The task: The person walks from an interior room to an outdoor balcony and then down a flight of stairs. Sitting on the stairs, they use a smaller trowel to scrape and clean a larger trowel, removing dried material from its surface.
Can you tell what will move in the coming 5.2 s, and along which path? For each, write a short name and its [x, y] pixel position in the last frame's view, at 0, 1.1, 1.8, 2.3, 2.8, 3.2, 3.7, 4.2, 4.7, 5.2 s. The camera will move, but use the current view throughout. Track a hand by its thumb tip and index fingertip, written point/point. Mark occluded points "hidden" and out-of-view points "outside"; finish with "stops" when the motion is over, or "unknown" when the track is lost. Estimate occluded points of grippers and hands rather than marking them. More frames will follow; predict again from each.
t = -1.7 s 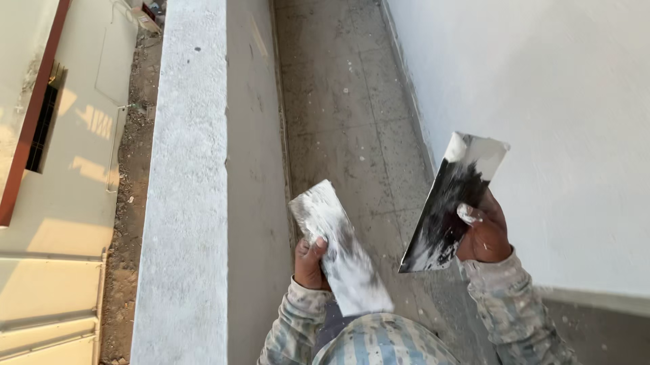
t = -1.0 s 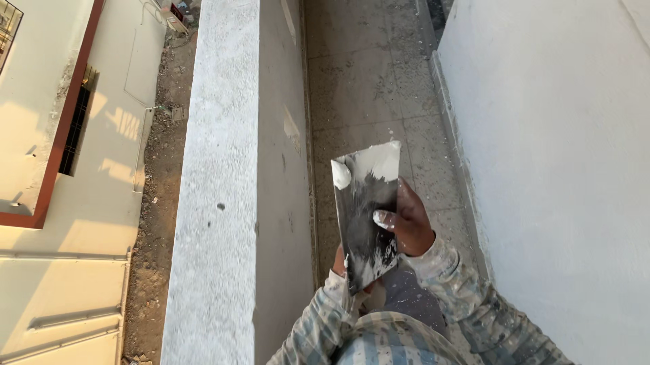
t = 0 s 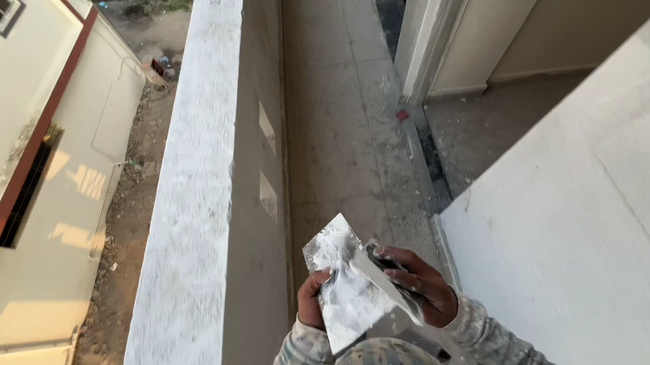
narrow grey putty blade: [345, 282] [301, 60] [293, 9] [284, 9] outside outside outside outside outside outside
wide black putty blade with white plaster: [391, 281] [348, 15] outside outside outside outside outside outside outside outside
left hand: [327, 273]/[353, 257] [305, 65]/[300, 53] [292, 19]/[291, 4] [295, 5]/[287, 6] outside outside outside outside outside outside
right hand: [412, 297]/[400, 280] [355, 5]/[351, 2] outside outside outside outside outside outside outside outside

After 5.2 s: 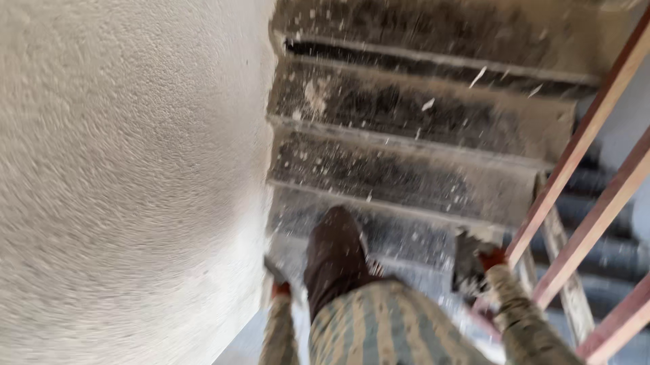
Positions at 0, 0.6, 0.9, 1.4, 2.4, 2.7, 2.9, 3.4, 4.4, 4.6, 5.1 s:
narrow grey putty blade: [275, 273] [282, 153] [304, 147] [299, 101] outside outside outside outside outside outside outside
wide black putty blade with white plaster: [473, 264] [514, 239] [528, 221] [567, 62] outside outside outside outside outside outside hidden
left hand: [288, 268]/[281, 263] [297, 146]/[294, 146] [319, 138]/[308, 136] [317, 93]/[306, 97] outside outside outside outside outside outside outside
right hand: [462, 237]/[485, 229] [522, 218]/[532, 216] [530, 198]/[537, 190] [565, 52]/[586, 58] outside outside outside outside outside outside unknown

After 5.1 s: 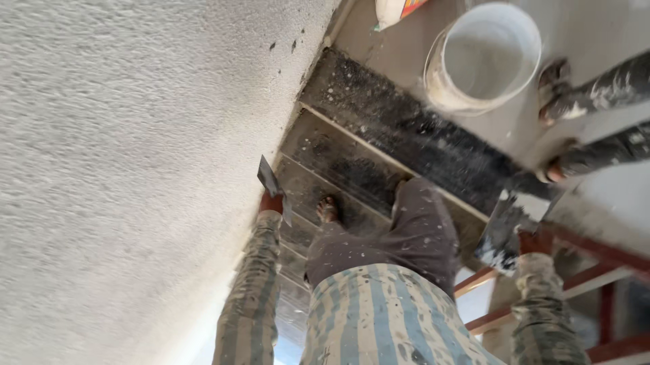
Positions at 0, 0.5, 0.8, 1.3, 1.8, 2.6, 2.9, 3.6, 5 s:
narrow grey putty blade: [272, 186] [327, 282] [381, 311] [382, 279] [310, 287] [349, 280] [384, 266] [386, 246] [409, 235]
wide black putty blade with white plaster: [513, 228] [521, 149] [438, 129] [355, 208] [328, 219] [345, 217] [363, 227] [369, 219] [378, 245]
left hand: [282, 187]/[271, 178] [335, 277]/[325, 280] [387, 304]/[379, 302] [378, 274]/[373, 283] [327, 285]/[310, 291] [353, 280]/[343, 281] [393, 275]/[374, 259] [389, 261]/[374, 248] [372, 268]/[359, 243]
right hand: [514, 216]/[526, 224] [515, 136]/[528, 132] [434, 132]/[443, 122] [346, 207]/[339, 199] [324, 213]/[318, 216] [345, 218]/[335, 216] [364, 222]/[348, 225] [368, 218]/[343, 205] [376, 241]/[357, 240]

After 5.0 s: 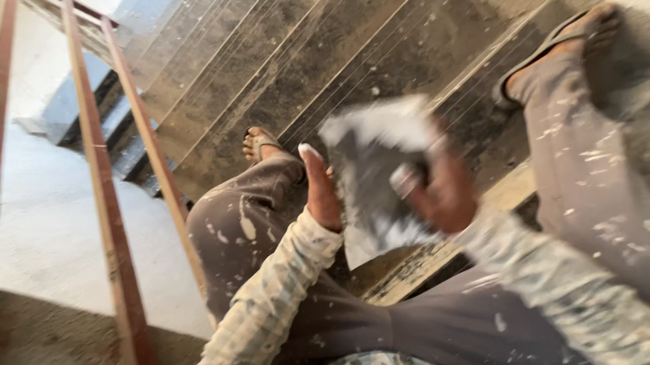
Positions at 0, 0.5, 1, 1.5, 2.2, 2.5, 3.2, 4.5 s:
narrow grey putty blade: [355, 243] [337, 104] [346, 86] [369, 137] [347, 72] [437, 116] [384, 68] [427, 54]
wide black putty blade with white plaster: [384, 174] [373, 186] [370, 162] [577, 16] [459, 48] outside [581, 49] [458, 44]
left hand: [300, 150]/[351, 134] [292, 136]/[353, 105] [288, 132]/[347, 106] [324, 99]/[368, 76] [283, 57]/[309, 42] [391, 61]/[416, 56] [316, 28]/[350, 22] [430, 69]/[424, 4]
right hand: [401, 172]/[412, 121] [402, 170]/[380, 121] [387, 155]/[411, 78] [575, 41]/outside [477, 36]/[466, 39] outside [521, 41]/[495, 49] [492, 28]/[476, 18]

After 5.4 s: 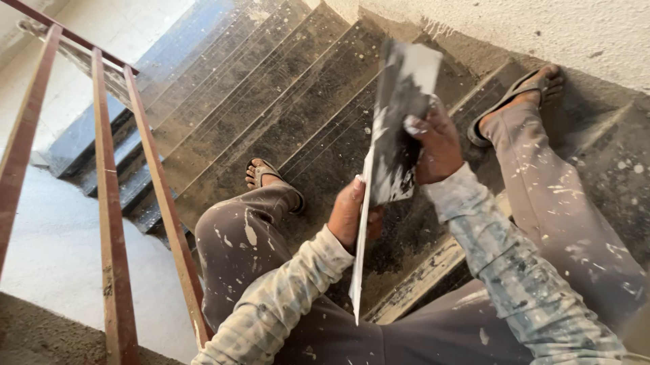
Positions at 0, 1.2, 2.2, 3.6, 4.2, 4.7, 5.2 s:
narrow grey putty blade: [362, 238] [347, 252] [344, 182] [362, 193] [342, 185] [336, 178] [346, 183]
wide black putty blade with white plaster: [401, 122] [369, 199] [491, 141] [432, 178] [394, 209] [406, 192] [417, 170]
left hand: [350, 182]/[374, 198] [339, 169]/[345, 173] [311, 160]/[319, 148] [340, 182]/[348, 176] [321, 176]/[351, 166] [307, 173]/[343, 156] [314, 173]/[349, 153]
right hand: [413, 126]/[412, 110] [389, 206]/[374, 190] [482, 173]/[485, 146] [439, 171]/[454, 130] [403, 200]/[405, 161] [406, 194]/[410, 151] [398, 184]/[398, 175]

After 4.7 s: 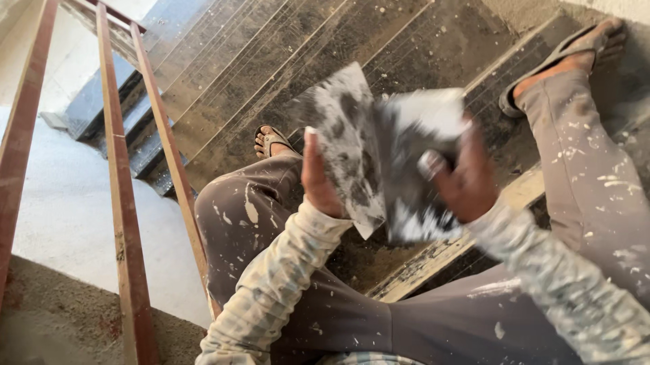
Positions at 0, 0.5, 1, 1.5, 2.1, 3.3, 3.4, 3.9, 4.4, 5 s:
narrow grey putty blade: [343, 147] [354, 154] [375, 173] [361, 228] [365, 179] [355, 189] [368, 190] [362, 191] [358, 240] [345, 171]
wide black putty blade with white plaster: [421, 165] [435, 141] [453, 123] [402, 159] [411, 156] [413, 162] [445, 132] [433, 146] [395, 177] [413, 169]
left hand: [312, 141]/[352, 122] [320, 141]/[359, 120] [348, 154]/[387, 132] [350, 150]/[381, 130] [359, 144]/[356, 118] [340, 154]/[370, 141] [343, 153]/[371, 140] [343, 154]/[369, 149] [342, 152]/[385, 145] [308, 140]/[351, 116]
right hand: [420, 168]/[429, 118] [413, 156]/[413, 146] [455, 127]/[502, 79] [446, 145]/[462, 103] [430, 144]/[443, 96] [441, 144]/[466, 96] [451, 135]/[487, 94] [449, 141]/[479, 95] [420, 155]/[433, 104] [418, 163]/[421, 130]

